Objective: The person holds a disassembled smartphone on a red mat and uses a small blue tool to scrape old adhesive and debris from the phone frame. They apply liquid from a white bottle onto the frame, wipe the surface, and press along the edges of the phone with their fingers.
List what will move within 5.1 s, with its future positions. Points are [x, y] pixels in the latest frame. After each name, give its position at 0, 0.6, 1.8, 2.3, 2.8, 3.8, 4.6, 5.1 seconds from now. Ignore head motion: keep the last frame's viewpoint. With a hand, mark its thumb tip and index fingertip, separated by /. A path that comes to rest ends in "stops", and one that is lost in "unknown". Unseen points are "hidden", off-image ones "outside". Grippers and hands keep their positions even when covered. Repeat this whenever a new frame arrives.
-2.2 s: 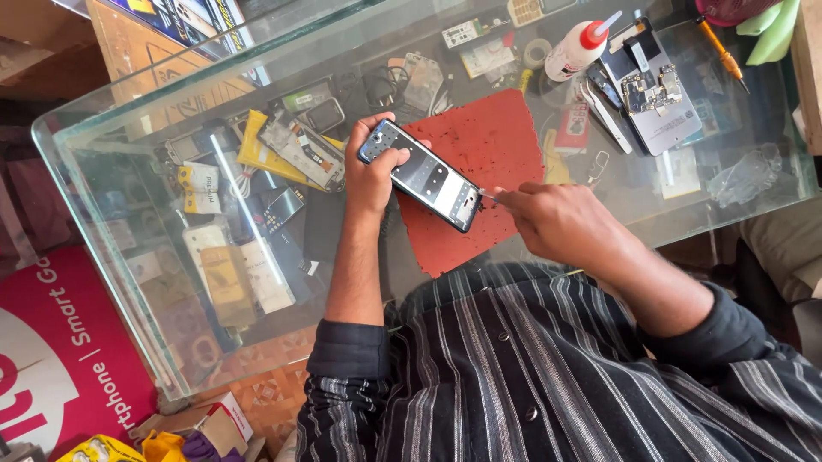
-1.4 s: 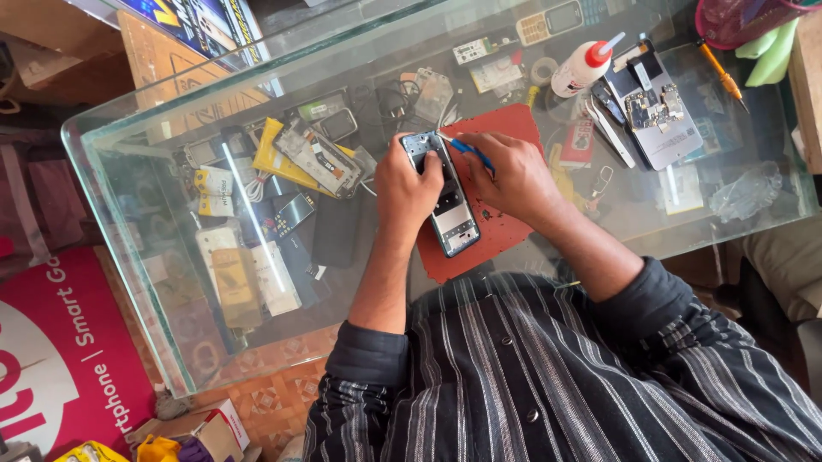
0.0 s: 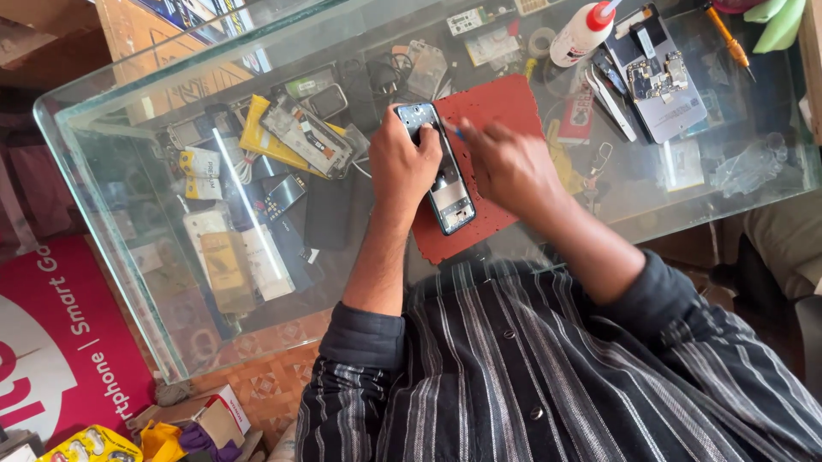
disassembled smartphone frame: [437, 169] [437, 170] [436, 171] [438, 170] [438, 169] [439, 168] [419, 148] [424, 156]
small blue scraping tool: [456, 131] [476, 155] [440, 112] [444, 108] [446, 107] [456, 127] [509, 187] [490, 187]
left hand: [426, 125]/[415, 113] [427, 125]/[414, 114] [428, 126]/[415, 112] [428, 125]/[416, 112] [429, 124]/[417, 114] [428, 124]/[416, 111] [401, 125]/[386, 106] [409, 145]/[388, 129]
right hand: [476, 151]/[461, 121] [506, 187]/[479, 156] [464, 135]/[440, 110] [468, 135]/[440, 108] [467, 131]/[442, 105] [480, 150]/[451, 126] [528, 205]/[505, 172] [508, 214]/[483, 178]

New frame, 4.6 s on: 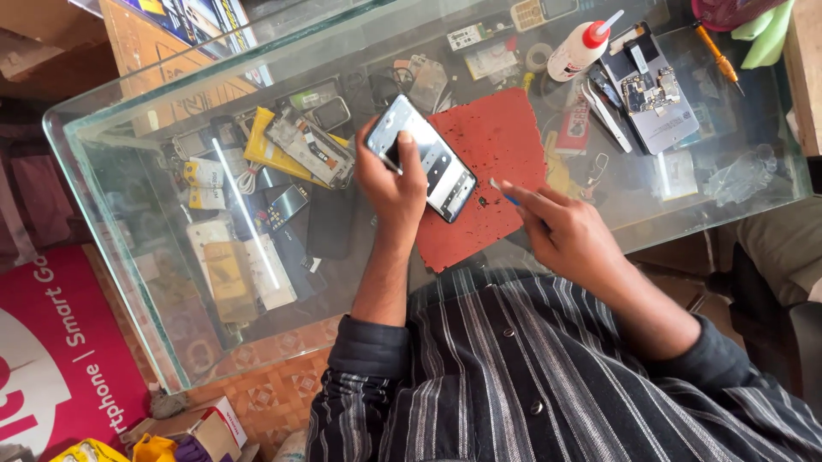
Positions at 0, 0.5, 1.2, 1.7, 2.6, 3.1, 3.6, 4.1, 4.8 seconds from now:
disassembled smartphone frame: [421, 159] [426, 167] [428, 171] [434, 173] [416, 186] stops
small blue scraping tool: [509, 196] [491, 197] [484, 198] [479, 204] [505, 189] [497, 195] [498, 188] [497, 181] [500, 219]
left hand: [404, 136]/[389, 119] [412, 156]/[391, 141] [413, 161]/[391, 144] [428, 162]/[405, 152] [409, 180]/[380, 179] [409, 180]/[381, 182] [408, 181]/[379, 182] [408, 180]/[379, 184] [411, 182]/[383, 187]
right hand: [528, 214]/[505, 182] [508, 223]/[484, 188] [510, 218]/[484, 185] [505, 223]/[480, 199] [496, 182]/[483, 170] [478, 189]/[466, 171] [481, 187]/[468, 166] [477, 183]/[464, 162] [482, 216]/[469, 204]

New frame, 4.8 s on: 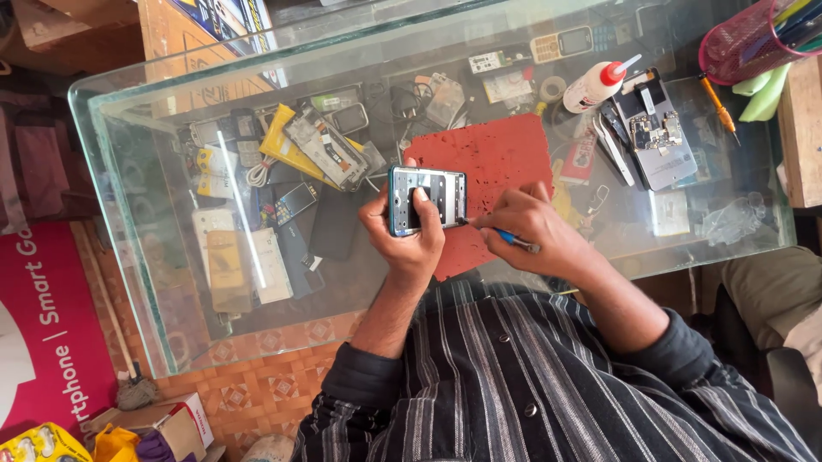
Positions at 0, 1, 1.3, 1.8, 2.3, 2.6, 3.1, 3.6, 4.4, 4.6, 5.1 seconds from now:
disassembled smartphone frame: [428, 201] [418, 189] [423, 191] [424, 201] [448, 199] stops
small blue scraping tool: [503, 236] [497, 216] [500, 210] [484, 179] [479, 164] [484, 163] [499, 182] [499, 184] [518, 222] [529, 254] [511, 224]
left hand: [422, 191]/[396, 193] [411, 173]/[384, 170] [419, 158]/[400, 142] [425, 164]/[407, 145] [446, 159]/[430, 144] [446, 158]/[433, 144] [445, 160]/[430, 144] [444, 160]/[429, 144] [438, 159]/[425, 143] stops
right hand: [486, 232]/[475, 219] [480, 218]/[471, 193] [486, 214]/[476, 195] [478, 185]/[468, 163] [467, 170]/[461, 147] [472, 172]/[462, 148] [491, 188]/[484, 174] [489, 193]/[484, 174] [509, 233]/[500, 205] [512, 261]/[500, 240] [508, 238]/[499, 211]

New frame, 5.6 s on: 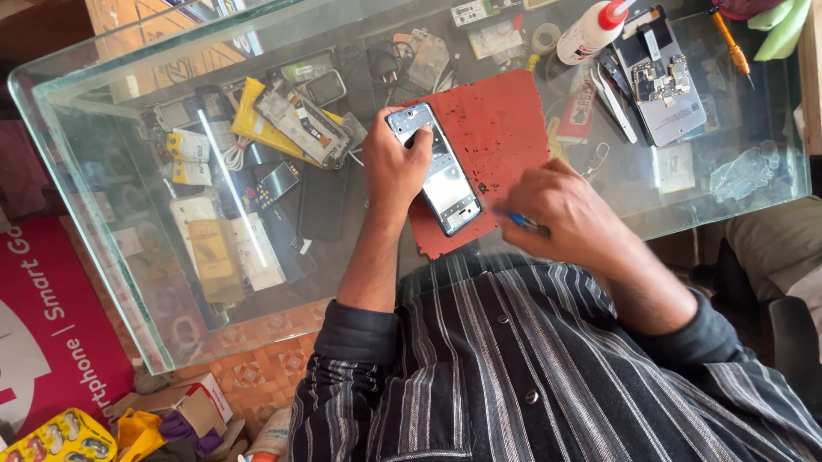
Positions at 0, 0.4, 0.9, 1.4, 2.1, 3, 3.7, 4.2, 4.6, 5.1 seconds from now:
small blue scraping tool: [519, 219] [516, 221] [501, 187] [461, 104] [463, 108] [521, 216] [459, 100] [468, 102] [467, 105] [473, 103]
right hand: [499, 223]/[499, 209] [495, 225]/[485, 211] [497, 198]/[487, 178] [450, 119]/[448, 106] [447, 115]/[441, 105] [505, 222]/[497, 211] [441, 114]/[441, 105] [449, 117]/[444, 102] stops

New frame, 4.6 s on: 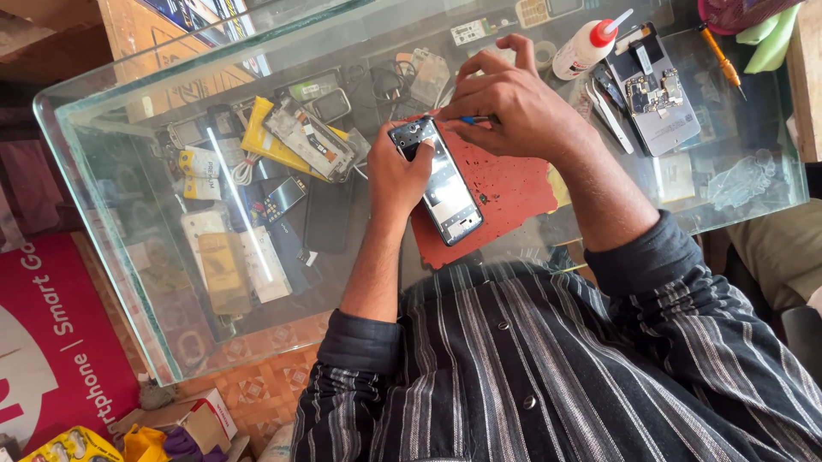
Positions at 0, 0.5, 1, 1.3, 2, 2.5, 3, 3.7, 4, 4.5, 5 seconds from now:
disassembled smartphone frame: [435, 180] [436, 180] [436, 181] [436, 181] [436, 181] [438, 181] [438, 180] [436, 180] [436, 180] [437, 181] [410, 150]
small blue scraping tool: [467, 119] [474, 117] [465, 120] [470, 124] [468, 126] [496, 175] [458, 115] [465, 119] [474, 126] [489, 148] [532, 184]
left hand: [426, 142]/[412, 127] [427, 141]/[412, 128] [427, 141]/[411, 128] [427, 141]/[413, 129] [428, 141]/[414, 128] [428, 139]/[412, 126] [429, 138]/[415, 124] [428, 141]/[415, 124] [428, 139]/[413, 126] [427, 139]/[413, 125] [394, 133]/[370, 124]
right hand: [450, 134]/[443, 119] [456, 133]/[446, 120] [448, 127]/[451, 116] [453, 137]/[455, 128] [453, 137]/[445, 123] [481, 191]/[480, 180] [441, 130]/[441, 118] [447, 130]/[448, 117] [463, 141]/[464, 133] [469, 157]/[486, 151] [519, 187]/[513, 169]

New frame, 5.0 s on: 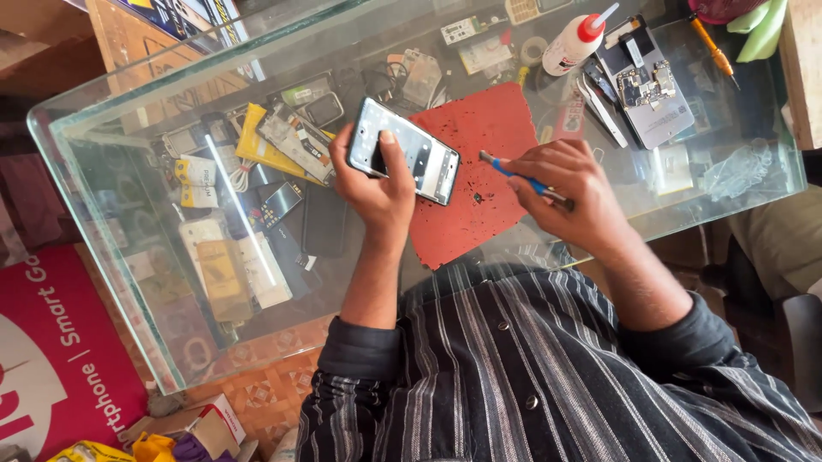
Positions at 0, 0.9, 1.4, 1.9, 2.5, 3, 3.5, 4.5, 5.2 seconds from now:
disassembled smartphone frame: [403, 151] [411, 164] [410, 165] [410, 171] [401, 171] [408, 179] [412, 180] [405, 177] [437, 190]
small blue scraping tool: [527, 181] [499, 196] [494, 184] [488, 199] [469, 170] [497, 186] [499, 229] [528, 196] [487, 176]
left hand: [387, 136]/[362, 127] [397, 154]/[371, 149] [395, 154]/[369, 149] [396, 161]/[375, 168] [376, 159]/[355, 159] [392, 169]/[369, 173] [398, 169]/[374, 172] [374, 176]/[351, 169] [446, 195]/[440, 188]
right hand: [513, 185]/[507, 167] [486, 197]/[479, 180] [480, 187]/[480, 167] [479, 201]/[473, 182] [476, 203]/[464, 173] [483, 192]/[482, 170] [480, 223]/[475, 211] [514, 198]/[508, 178] [470, 179]/[459, 160]

